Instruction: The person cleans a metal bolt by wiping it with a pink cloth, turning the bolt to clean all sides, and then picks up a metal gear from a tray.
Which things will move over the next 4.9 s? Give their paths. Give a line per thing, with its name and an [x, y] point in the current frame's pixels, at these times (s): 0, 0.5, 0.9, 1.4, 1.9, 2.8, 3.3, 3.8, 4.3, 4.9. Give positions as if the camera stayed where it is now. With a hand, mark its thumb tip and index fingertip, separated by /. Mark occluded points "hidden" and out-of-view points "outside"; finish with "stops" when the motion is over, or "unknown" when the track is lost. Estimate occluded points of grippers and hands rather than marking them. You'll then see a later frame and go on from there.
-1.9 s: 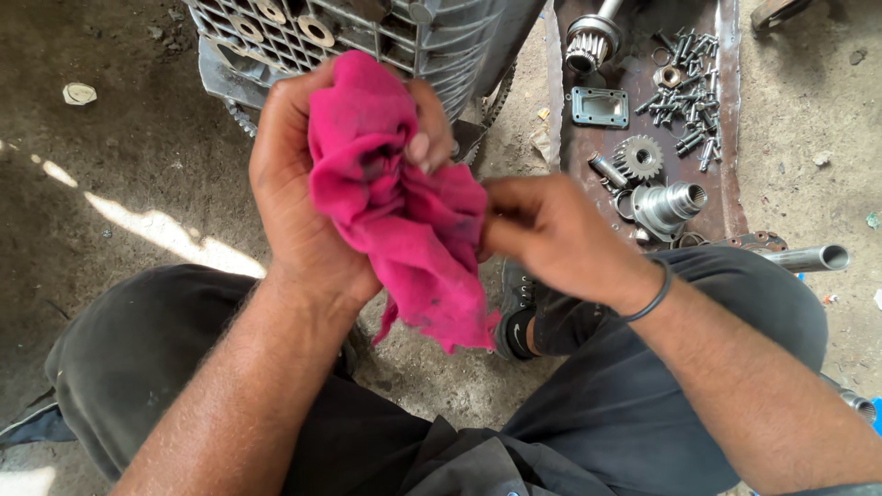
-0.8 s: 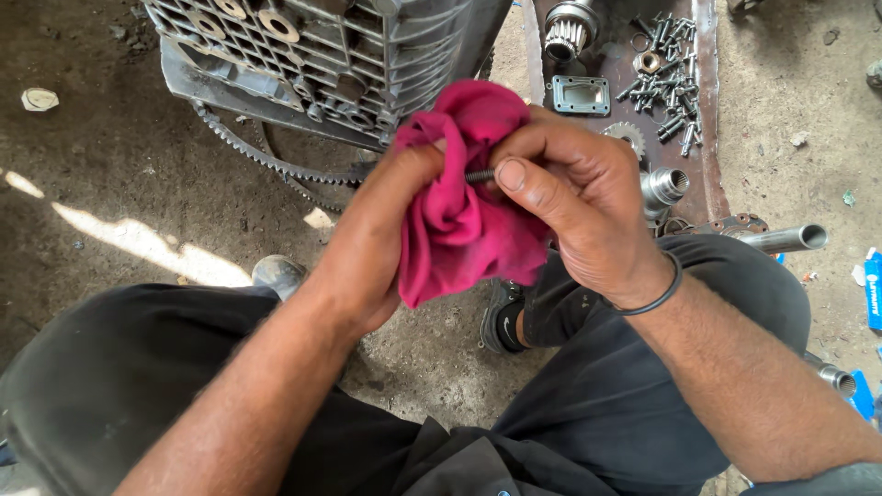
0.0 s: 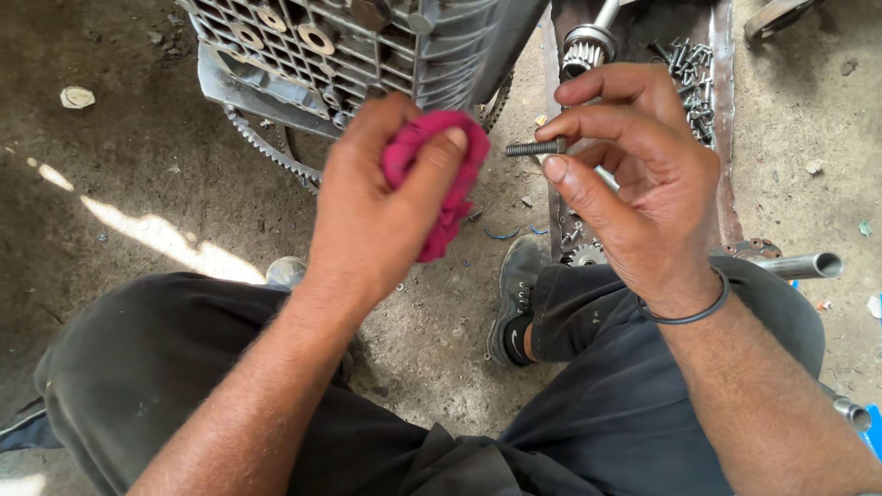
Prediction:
pink cloth: [444, 176] [484, 199] [498, 205] [508, 183] [503, 200] [501, 202] [495, 203] [494, 198] [496, 196] [491, 204]
threaded metal bolt: [535, 147] [523, 159] [526, 158] hidden hidden [519, 175] [513, 174] [509, 184] [508, 180] [505, 174]
left hand: [454, 142]/[441, 151] [460, 149]/[480, 163] [502, 176]/[489, 172] [506, 194]/[490, 174] [496, 165]/[479, 165] [496, 165]/[477, 170] [488, 163]/[472, 163] [484, 168]/[469, 171] [492, 163]/[473, 164] [481, 160]/[469, 166]
right hand: [551, 162]/[553, 131] [537, 162]/[529, 142] [527, 169]/[523, 158] [542, 152]/[539, 205] [528, 178]/[523, 190] [539, 164]/[520, 194] [509, 195]/[521, 171] [553, 152]/[522, 190] [528, 173]/[511, 197] [510, 197]/[517, 166]

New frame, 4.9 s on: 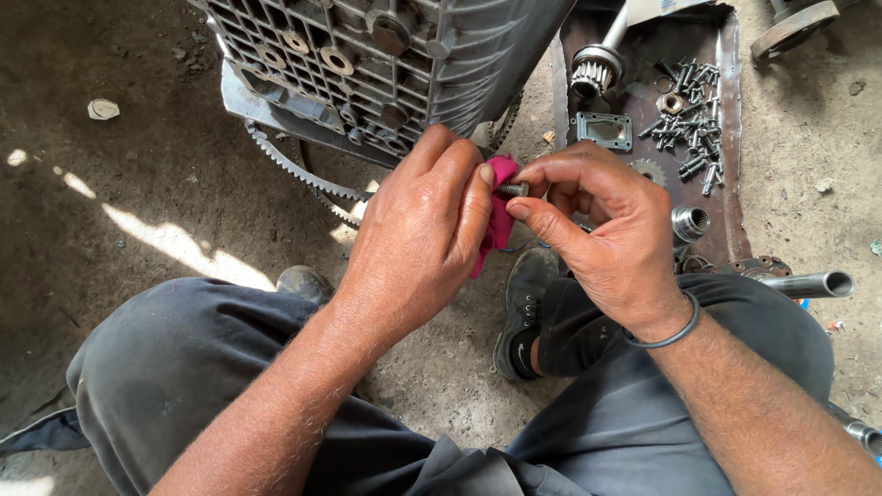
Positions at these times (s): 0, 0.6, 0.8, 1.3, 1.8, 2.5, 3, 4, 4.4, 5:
pink cloth: [498, 218] [495, 219] [502, 212] [501, 211] [500, 222] [488, 210] [502, 236] [507, 212] [509, 242] [514, 226]
threaded metal bolt: [511, 189] [510, 190] [514, 194] [509, 199] [514, 198] [541, 174] [532, 184] [519, 202] [514, 208] [517, 210]
left hand: [488, 175]/[476, 181] [487, 177]/[478, 180] [491, 184]/[476, 181] [494, 185]/[475, 186] [491, 183]/[479, 188] [464, 170]/[475, 160] [489, 194]/[498, 179] [499, 216]/[483, 206] [494, 219]/[481, 219] [496, 224]/[483, 218]
right hand: [516, 211]/[523, 181] [519, 213]/[527, 174] [548, 179]/[528, 201] [530, 211]/[528, 196] [523, 216]/[531, 185] [556, 192]/[564, 154] [541, 203]/[544, 166] [542, 199]/[531, 203] [536, 214]/[525, 197] [542, 203]/[534, 220]

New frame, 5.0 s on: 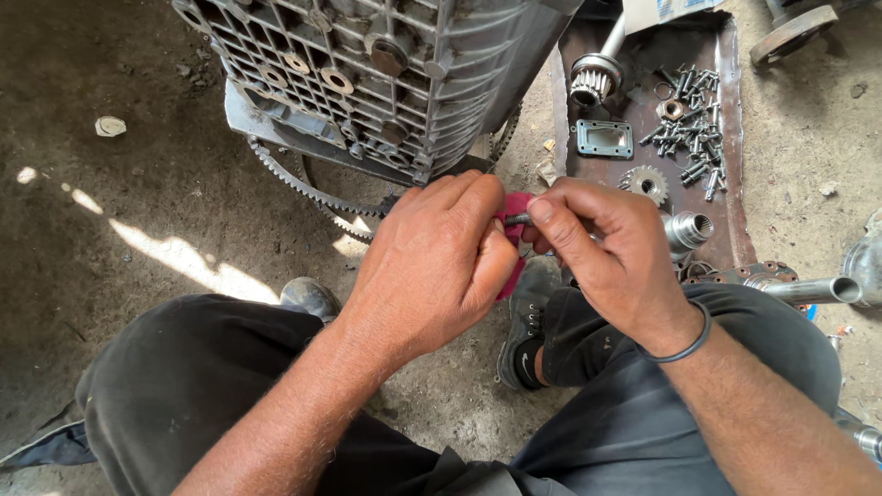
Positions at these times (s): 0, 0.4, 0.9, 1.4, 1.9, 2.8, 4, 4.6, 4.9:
pink cloth: [514, 237] [508, 250] [508, 235] [508, 236] [506, 237] [506, 237] [503, 235] [503, 242] [466, 235]
threaded metal bolt: [517, 219] [515, 215] [512, 216] [513, 218] [515, 214] [514, 217] [513, 215] [512, 211] [560, 164]
left hand: [495, 235]/[483, 229] [493, 228]/[481, 223] [492, 231]/[482, 220] [492, 234]/[480, 223] [494, 232]/[482, 218] [493, 232]/[481, 219] [487, 231]/[477, 220] [492, 226]/[479, 217] [449, 202]/[443, 218]
right hand: [541, 212]/[534, 228] [528, 229]/[523, 203] [529, 223]/[521, 204] [538, 209]/[534, 218] [529, 233]/[529, 203] [523, 234]/[525, 207] [526, 234]/[527, 199] [523, 226]/[519, 200] [569, 172]/[565, 158]

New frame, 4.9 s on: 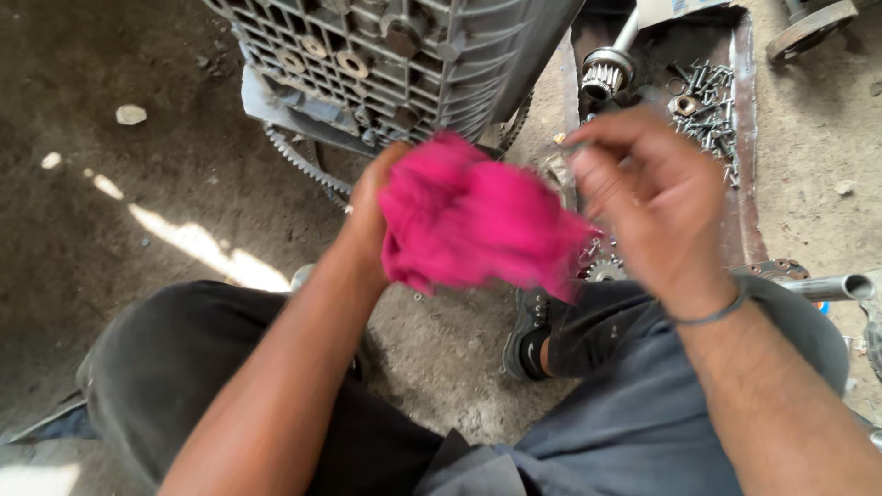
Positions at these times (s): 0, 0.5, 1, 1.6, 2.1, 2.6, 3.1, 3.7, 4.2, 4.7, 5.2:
pink cloth: [475, 220] [456, 219] [503, 181] [527, 228] [515, 239] [512, 226] [511, 226] [506, 236] [506, 243] stops
threaded metal bolt: [572, 147] [550, 163] [548, 182] [554, 171] [551, 175] hidden hidden hidden [540, 190] [531, 191] [531, 192]
left hand: [459, 187]/[453, 203] [446, 150]/[434, 174] [491, 110]/[482, 137] [523, 160]/[525, 157] [529, 186]/[517, 175] [527, 197]/[515, 177] [527, 200]/[520, 173] [513, 192]/[506, 180] stops
right hand: [581, 156]/[577, 141] [573, 167]/[564, 153] [575, 188]/[562, 170] [563, 183]/[558, 156] [553, 194]/[551, 161] [557, 173]/[545, 186] [563, 173]/[545, 195] [545, 202]/[545, 169] [553, 183]/[545, 186] [537, 209]/[540, 179] [546, 195]/[544, 186]

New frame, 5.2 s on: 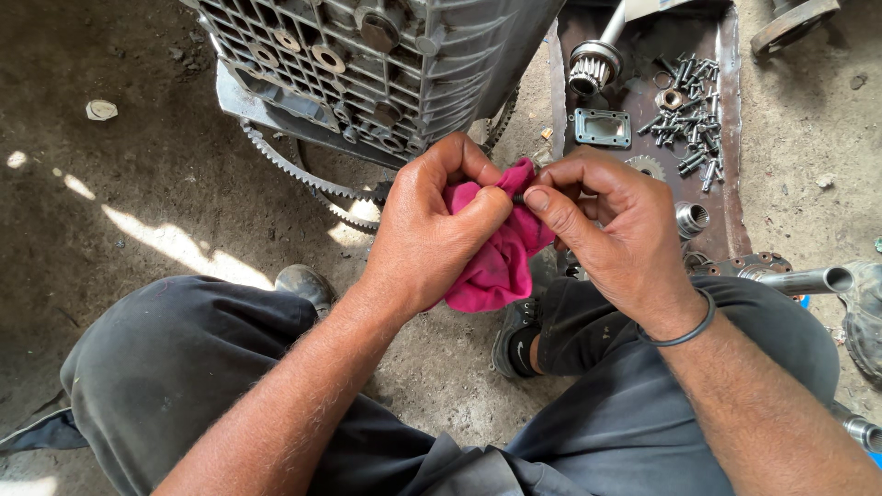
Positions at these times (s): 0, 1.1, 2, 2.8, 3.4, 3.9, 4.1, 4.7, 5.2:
right hand: [535, 199]/[534, 191] [526, 211]/[530, 187] [524, 213]/[530, 187] [522, 209]/[531, 189] [526, 200]/[535, 184] stops

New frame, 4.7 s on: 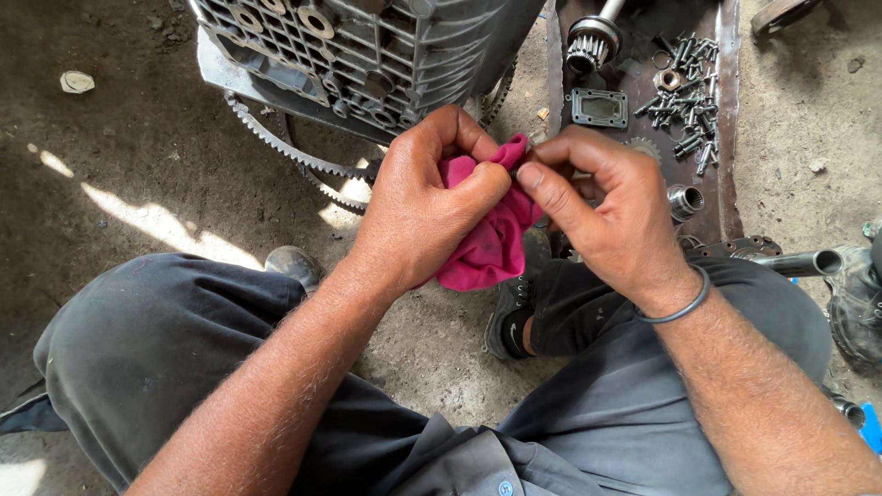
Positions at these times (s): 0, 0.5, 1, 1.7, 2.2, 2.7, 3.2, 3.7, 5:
right hand: [526, 176]/[528, 168] [525, 176]/[529, 167] [519, 186]/[526, 168] [524, 182]/[532, 166] [521, 182]/[528, 163] [524, 178]/[532, 166] [522, 177]/[531, 164] [532, 168]/[540, 166] [525, 178]/[532, 151]

